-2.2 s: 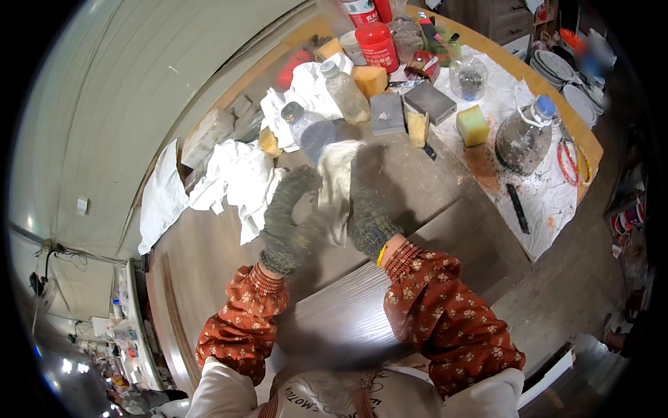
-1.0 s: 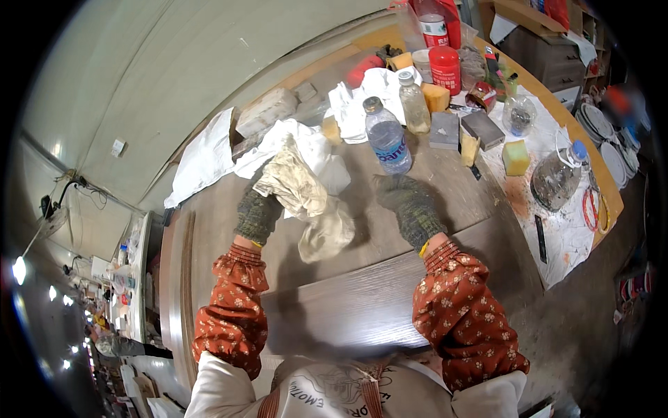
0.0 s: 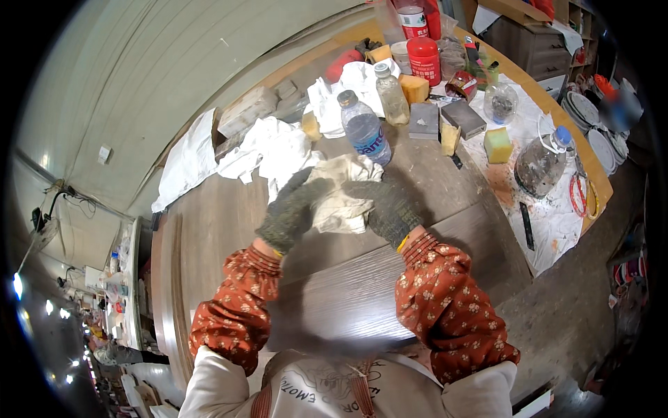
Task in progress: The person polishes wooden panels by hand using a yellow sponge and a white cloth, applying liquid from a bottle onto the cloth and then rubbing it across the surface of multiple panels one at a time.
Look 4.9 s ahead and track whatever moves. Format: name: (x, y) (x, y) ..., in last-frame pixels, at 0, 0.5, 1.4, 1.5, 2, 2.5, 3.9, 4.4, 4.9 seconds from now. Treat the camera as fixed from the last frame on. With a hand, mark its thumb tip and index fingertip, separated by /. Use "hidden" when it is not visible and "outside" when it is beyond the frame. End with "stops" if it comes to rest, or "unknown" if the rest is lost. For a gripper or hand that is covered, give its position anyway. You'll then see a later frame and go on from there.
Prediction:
stained off-white cloth: (342, 192) (369, 177) (375, 176) (373, 177) (373, 177) (373, 178) (303, 266) (212, 294) (216, 291)
clear plastic bottle with blue label: (363, 130) (363, 130) (321, 155) (314, 152) (308, 146) (353, 142) (285, 195) stops
left hand: (316, 195)/(317, 175) (337, 156)/(329, 139) (315, 165)/(327, 133) (314, 160)/(328, 133) (308, 152)/(330, 134) (337, 158)/(349, 121) (230, 337)/(221, 328) (240, 332)/(229, 324) (236, 334)/(225, 326)
right hand: (352, 185)/(346, 176) (365, 175)/(360, 171) (396, 157)/(388, 145) (392, 157)/(383, 146) (396, 158)/(383, 152) (388, 159)/(377, 153) (310, 277)/(295, 262) (219, 299)/(206, 290) (218, 296)/(212, 285)

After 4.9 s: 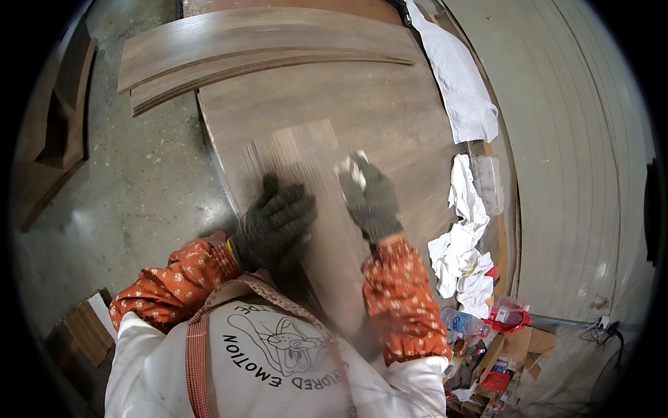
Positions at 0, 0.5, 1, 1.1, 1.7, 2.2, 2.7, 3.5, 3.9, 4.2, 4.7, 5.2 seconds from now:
stained off-white cloth: (353, 169) (355, 170) (345, 143) (340, 130) (348, 139) (267, 141) (258, 146) (359, 194) (422, 314) (398, 304) (336, 223) (329, 253)
gray-brown wooden panel: (334, 256) (334, 256) (334, 256) (334, 256) (334, 256) (334, 256) (334, 256) (334, 256) (339, 283) (329, 254) (311, 253) (322, 288)
left hand: (301, 235)/(311, 213) (303, 231)/(312, 209) (305, 223)/(313, 201) (307, 222)/(315, 199) (309, 261)/(324, 236) (300, 248)/(319, 229) (282, 221)/(304, 208) (300, 248)/(316, 231) (276, 179)/(286, 154) (272, 189)/(279, 163) (237, 227)/(261, 214) (246, 194)/(264, 185)
right hand: (347, 178)/(357, 155) (344, 173)/(354, 151) (335, 146)/(344, 132) (334, 132)/(344, 124) (338, 136)/(345, 129) (265, 151)/(266, 132) (263, 157)/(258, 138) (356, 203)/(365, 185) (421, 309)/(424, 301) (396, 298)/(406, 294) (322, 226)/(334, 210) (311, 247)/(331, 232)

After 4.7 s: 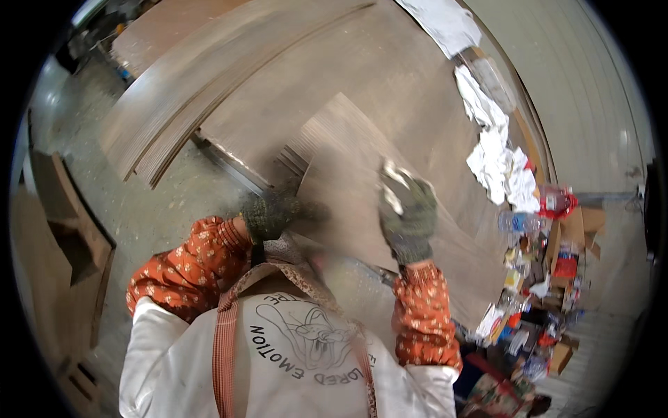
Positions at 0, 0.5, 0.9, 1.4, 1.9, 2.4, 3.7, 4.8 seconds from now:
stained off-white cloth: (394, 185) (406, 217) (407, 248) (427, 279) (449, 282) (467, 283) (321, 115) (513, 298)
gray-brown wooden panel: (381, 219) (408, 249) (409, 253) (416, 258) (404, 245) (393, 235) (432, 237) (474, 274)
left hand: (305, 231)/(320, 209) (298, 198)/(308, 181) (306, 222)/(318, 177) (282, 204)/(308, 162) (249, 171)/(261, 132) (228, 127)/(236, 121) (266, 150)/(276, 109) (227, 118)/(235, 85)
right hand: (382, 192)/(387, 175) (388, 219)/(401, 199) (371, 254)/(391, 238) (407, 288)/(422, 270) (429, 292)/(449, 278) (458, 292)/(471, 279) (278, 158)/(299, 92) (510, 300)/(520, 295)

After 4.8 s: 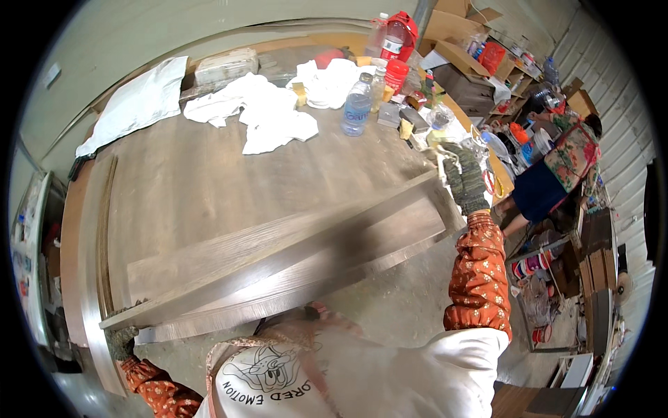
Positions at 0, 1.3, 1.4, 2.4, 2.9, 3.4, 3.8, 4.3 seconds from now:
stained off-white cloth: (447, 163) (112, 302) (110, 294) (160, 285) (156, 292) (147, 318) (244, 194) (378, 164)
gray-brown wooden panel: (297, 249) (242, 265) (237, 262) (207, 259) (202, 254) (214, 268) (251, 262) (265, 267)
left hand: (127, 327)/(116, 306) (146, 314)/(137, 298) (149, 313)/(140, 297) (173, 321)/(170, 310) (172, 313)/(172, 303) (177, 320)/(178, 310) (149, 349)/(139, 337) (119, 319)/(114, 313)
right hand: (445, 169)/(449, 150) (115, 325)/(97, 304) (114, 324)/(98, 304) (150, 303)/(139, 291) (153, 308)/(138, 313) (143, 323)/(127, 323) (247, 213)/(230, 192) (379, 159)/(386, 149)

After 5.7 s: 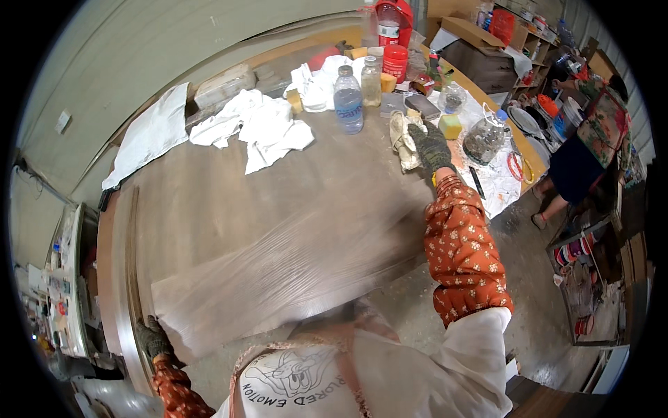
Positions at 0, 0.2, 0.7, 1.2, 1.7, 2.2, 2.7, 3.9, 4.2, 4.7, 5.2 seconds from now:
stained off-white cloth: (406, 138) (391, 146) (407, 184) (455, 160) (468, 169) stops
yellow sponge: (450, 126) (450, 126) (450, 126) (450, 126) (443, 125) (436, 123) (395, 148) (390, 170) (388, 172) (403, 178) (391, 167)
gray-brown wooden panel: (308, 259) (304, 260) (301, 260) (308, 256) (291, 263) stops
left hand: (150, 319)/(143, 320) (204, 299)/(195, 285) (251, 282)/(240, 254) (255, 278)/(245, 249) (295, 247)/(280, 223) stops
right hand: (406, 126)/(415, 123) (392, 146)/(393, 133) (419, 202)/(425, 179) (451, 177)/(460, 150) (447, 135)/(428, 116) (447, 129)/(430, 107) (402, 160)/(385, 131) (402, 169)/(384, 164) (400, 167)/(380, 163) (416, 179)/(398, 175) (406, 170)/(390, 164)

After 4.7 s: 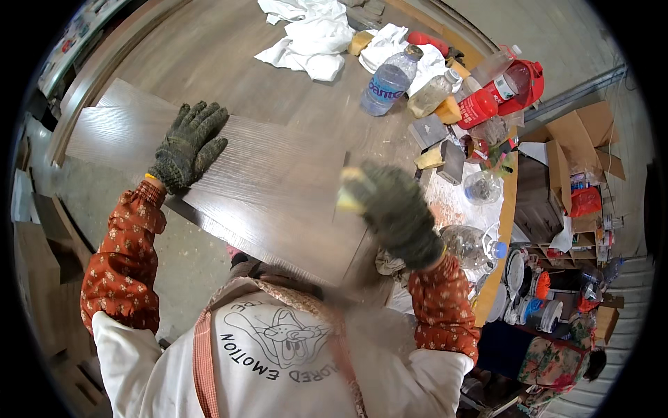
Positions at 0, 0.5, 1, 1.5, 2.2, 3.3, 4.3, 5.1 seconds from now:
stained off-white cloth: (390, 261) (390, 261) (390, 256) (255, 144) (287, 101) (393, 137) (352, 136) (289, 96)
yellow sponge: (352, 189) (359, 170) (404, 182) (404, 182) (404, 182) (404, 182) hidden hidden
gray-brown wooden panel: (216, 155) (216, 155) (216, 155) (208, 161) (203, 179) (222, 167) (183, 168) (165, 163)
right hand: (361, 203)/(348, 180) (367, 188)/(358, 165) (388, 249)/(396, 225) (298, 156)/(303, 132) (335, 100)/(335, 97) (418, 133)/(426, 118) (386, 120)/(402, 116) (316, 109)/(336, 84)

